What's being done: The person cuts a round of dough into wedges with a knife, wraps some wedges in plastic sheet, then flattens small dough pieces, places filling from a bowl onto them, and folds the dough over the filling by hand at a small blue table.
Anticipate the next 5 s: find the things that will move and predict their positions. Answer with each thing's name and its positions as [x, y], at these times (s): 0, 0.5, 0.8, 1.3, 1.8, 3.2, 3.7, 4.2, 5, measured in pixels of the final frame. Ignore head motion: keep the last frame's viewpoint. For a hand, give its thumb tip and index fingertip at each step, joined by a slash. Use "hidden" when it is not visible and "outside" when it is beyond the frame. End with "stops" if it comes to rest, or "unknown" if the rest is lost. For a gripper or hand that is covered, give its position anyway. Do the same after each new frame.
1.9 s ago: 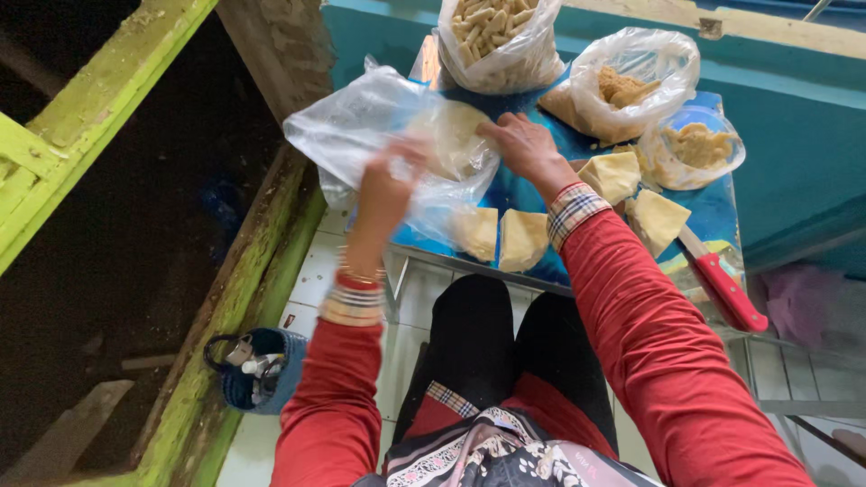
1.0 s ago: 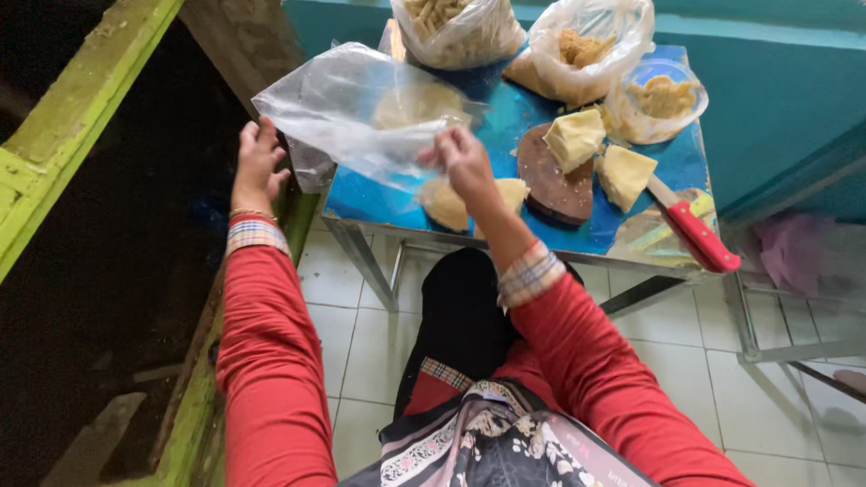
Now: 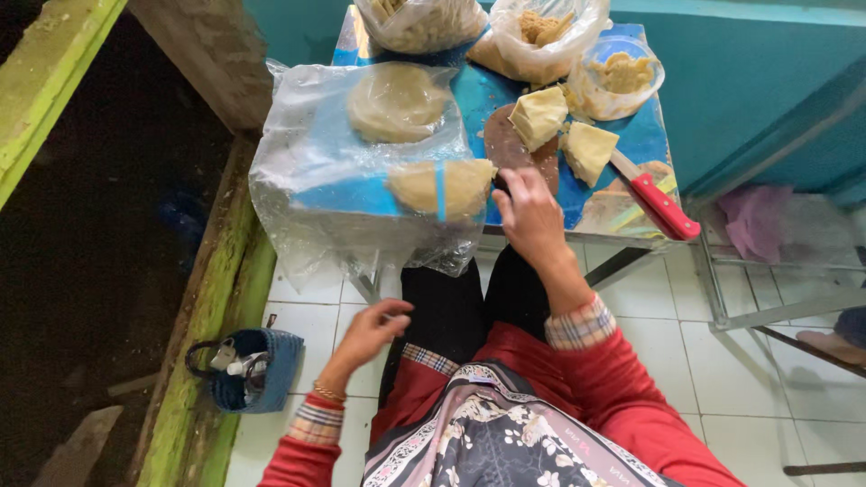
clear plastic bag: [363, 169] [349, 161] [349, 160] [350, 163] [381, 163] [380, 174] [391, 164] stops
pale dough wedge: [414, 187] [414, 187] [414, 187] [414, 187] [414, 187] [414, 187] [414, 187] [438, 210] hidden
pale dough wedge: [468, 185] [471, 195] [478, 196] [530, 288] [447, 279] [329, 137] stops
left hand: [396, 312]/[399, 300] [455, 246]/[465, 235] [456, 240]/[462, 226] [383, 245]/[389, 227] [468, 223]/[459, 197] [456, 172]/[465, 167] [446, 83]/[456, 82] [447, 107]/[445, 111] [459, 131]/[458, 129]
right hand: [499, 188]/[504, 172] [457, 187]/[458, 169] [462, 202]/[461, 171] [544, 281]/[529, 253] [462, 257]/[452, 239] [452, 231]/[437, 213] [455, 189]/[457, 188] [434, 206]/[459, 178] [387, 102]/[363, 89]

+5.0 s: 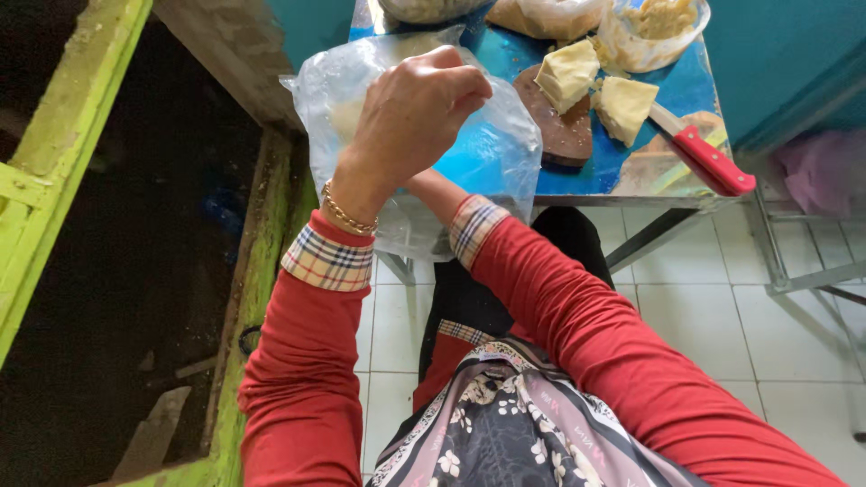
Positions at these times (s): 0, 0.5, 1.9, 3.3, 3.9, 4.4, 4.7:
clear plastic bag: [413, 142] [410, 143] [414, 155] [411, 138] [403, 156] [403, 162] [416, 159]
pale dough wedge: [568, 74] [568, 74] [558, 81] hidden [405, 136] stops
left hand: [483, 97]/[482, 95] [480, 120]/[481, 115] [471, 178]/[477, 168] [440, 122]/[451, 106] [420, 179]/[435, 171] [300, 245]/[299, 199] [292, 213]/[299, 200]
right hand: [406, 75]/[381, 64] [409, 100]/[387, 85] [543, 77]/[549, 65] [386, 128]/[386, 104] [502, 236]/[497, 216] [525, 197]/[494, 178] [555, 178]/[546, 173]

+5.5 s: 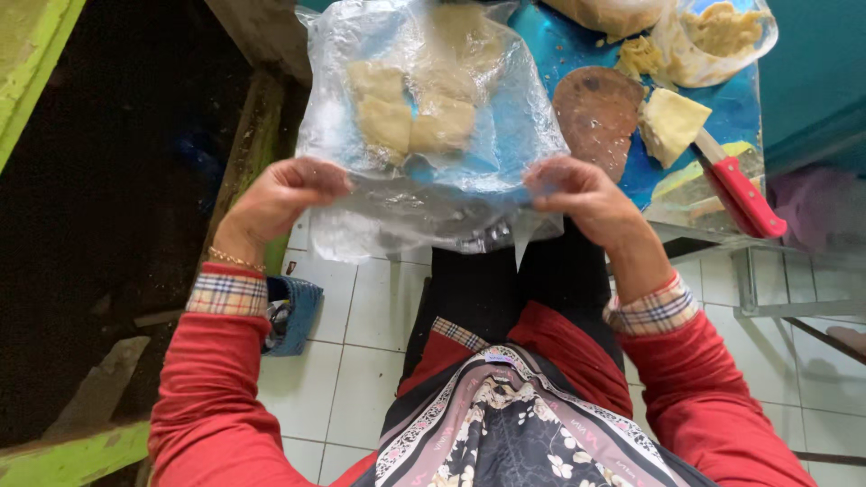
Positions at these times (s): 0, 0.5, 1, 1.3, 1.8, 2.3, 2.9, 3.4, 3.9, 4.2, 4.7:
clear plastic bag: [426, 133] [403, 87] [395, 109] stops
pale dough wedge: [671, 124] [671, 124] [671, 124] [671, 124] [671, 124] [680, 125] [689, 120] [539, 66] [542, 46] [539, 53] [539, 54]
brown wooden cutting board: [597, 122] [597, 122] [597, 122] [597, 122] [588, 145] [600, 137] stops
left hand: [325, 202]/[337, 177] [286, 121]/[291, 125] [263, 187]/[256, 164] [565, 222]/[587, 182] [590, 222]/[593, 187] [621, 201]/[618, 173] [620, 208]/[621, 181] [621, 209]/[622, 179] [619, 206]/[625, 184] [548, 191]/[540, 147] [536, 144]/[537, 126]
right hand: [543, 205]/[535, 182] [506, 186]/[500, 185] [527, 204]/[517, 182] [666, 189]/[686, 174] [707, 199]/[719, 181] [683, 144]/[694, 128] [676, 125]/[684, 117] [523, 74]/[508, 65] [538, 71]/[540, 65] [535, 60]/[534, 54] [529, 52]/[530, 48]

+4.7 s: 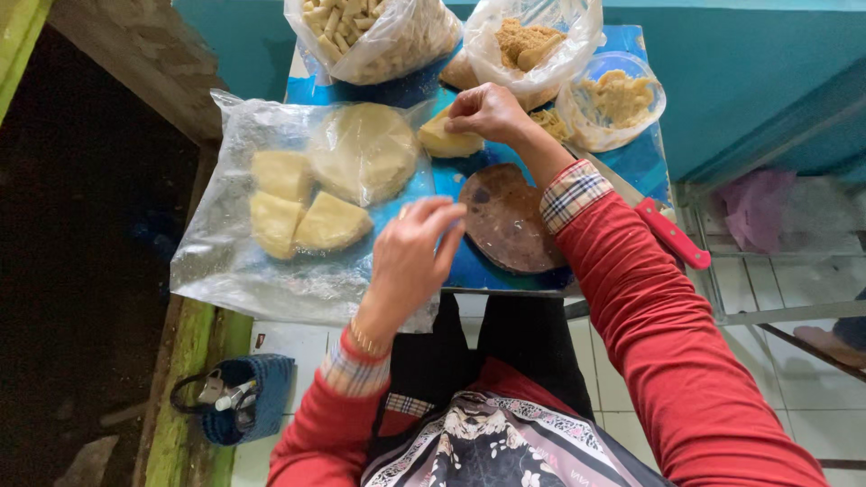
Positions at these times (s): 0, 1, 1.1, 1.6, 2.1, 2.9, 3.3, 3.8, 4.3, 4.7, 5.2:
brown wooden cutting board: [513, 219] [513, 219] [513, 219] [513, 219] [513, 219] [559, 245] [648, 219] [642, 209] stops
red-handled knife: [647, 211] [647, 211] [647, 211] [647, 211] [647, 211] [654, 222] [751, 263] [520, 238] [580, 243] [654, 205] [651, 201]
thin triangular dough wrapper: hidden [452, 126] [455, 125] [474, 103] [520, 200] [643, 251] [743, 302] [536, 269] [532, 254] [534, 236] [528, 212]
left hand: [452, 229]/[451, 210] [438, 171]/[444, 135] [438, 172]/[445, 137] [438, 167]/[442, 143] [441, 163]/[445, 150] [550, 302]/[523, 216] [638, 269]/[611, 192] [522, 270]/[529, 251] [525, 265]/[528, 246] [537, 252]/[536, 219] [509, 217]/[517, 213]
right hand: [445, 125]/[448, 120] [453, 140]/[458, 131] [454, 136]/[457, 128] [491, 77]/[489, 78] [540, 203]/[540, 196] [670, 256]/[673, 248] [760, 316]/[767, 314] [549, 270]/[556, 263] [605, 266]/[618, 256] [641, 233]/[669, 213] [542, 220]/[543, 214]

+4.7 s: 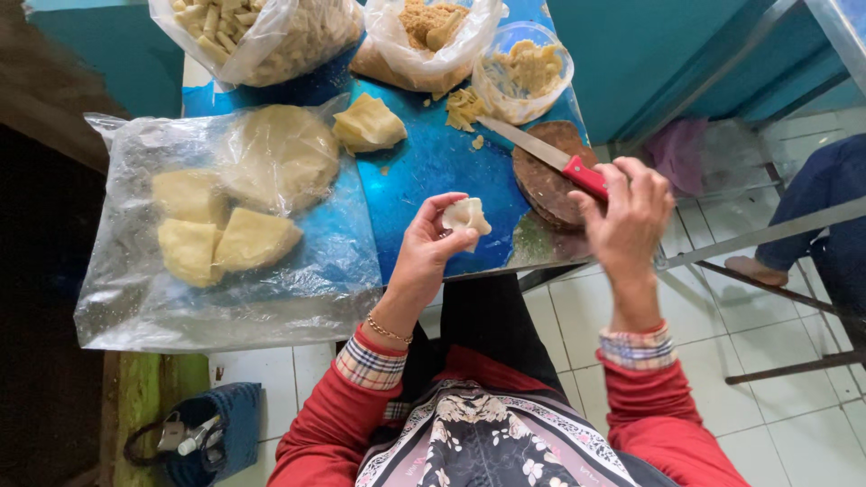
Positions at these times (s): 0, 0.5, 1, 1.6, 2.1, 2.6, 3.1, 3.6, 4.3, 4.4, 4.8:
thin triangular dough wrapper: [465, 216] [456, 194] [444, 216] stops
left hand: [472, 232]/[467, 199] [440, 202]/[447, 196] [420, 247]/[428, 234] [420, 249]/[428, 240] [422, 250]/[431, 232] stops
right hand: [567, 197]/[588, 174] [472, 199]/[472, 193] [507, 176]/[504, 155] [542, 118]/[537, 105] [466, 216]/[434, 201] [463, 211]/[440, 193] [495, 176]/[484, 171] [488, 192]/[466, 186] [505, 162]/[493, 149] [539, 132]/[525, 99] [472, 215]/[444, 209]

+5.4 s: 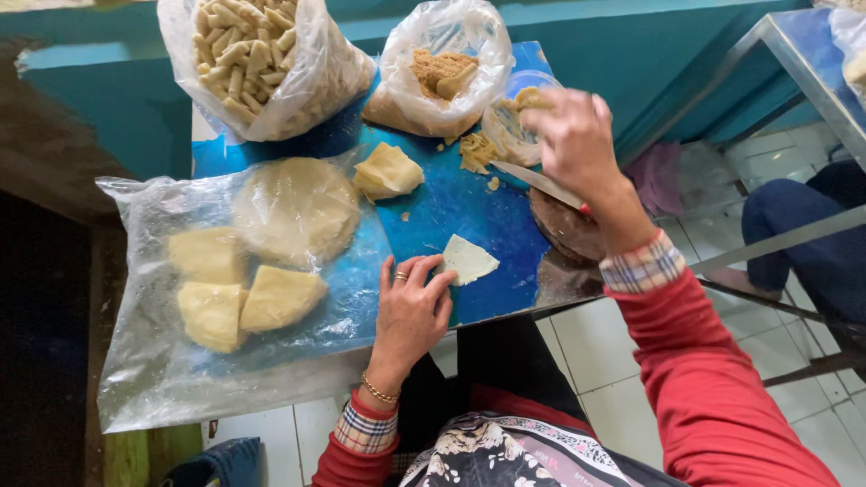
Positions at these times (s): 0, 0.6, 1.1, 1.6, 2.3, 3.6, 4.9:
small pale spoon: [453, 81] [453, 81] [445, 87] [445, 87] [474, 252] [455, 87] [455, 87]
left hand: [445, 294]/[452, 275] [446, 297]/[453, 276] [444, 296]/[451, 275] [442, 293]/[448, 278] [445, 283]/[455, 255] [440, 275]/[432, 267] [459, 284]/[453, 268]
right hand: [546, 139]/[528, 125] [527, 90]/[511, 91] [466, 74]/[466, 82] [465, 87]/[465, 90] [493, 243]/[489, 244] [467, 146]/[464, 128] [471, 279]/[474, 252]

